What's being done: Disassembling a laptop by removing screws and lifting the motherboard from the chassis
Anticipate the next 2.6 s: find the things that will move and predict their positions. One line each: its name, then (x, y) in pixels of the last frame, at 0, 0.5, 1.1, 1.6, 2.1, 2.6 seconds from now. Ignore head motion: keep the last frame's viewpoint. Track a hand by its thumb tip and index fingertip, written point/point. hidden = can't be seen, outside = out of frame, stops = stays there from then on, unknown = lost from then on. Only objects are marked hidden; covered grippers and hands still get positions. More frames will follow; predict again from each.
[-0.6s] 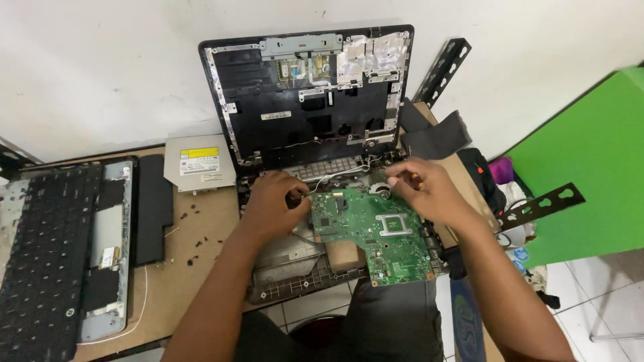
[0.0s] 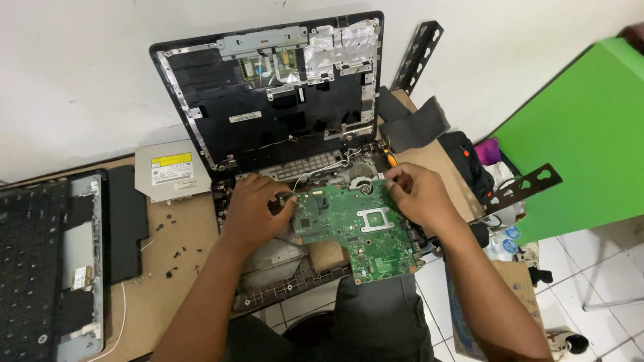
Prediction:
left hand: (293, 199)/(290, 193) (298, 202)/(292, 193) (301, 205)/(292, 193) (307, 208)/(292, 193) (301, 201)/(288, 193) (294, 194)/(288, 196)
right hand: (391, 187)/(387, 179) (401, 181)/(393, 176) (398, 186)/(392, 175) (398, 190)/(400, 171) (402, 187)/(399, 178) (394, 197)/(392, 179)

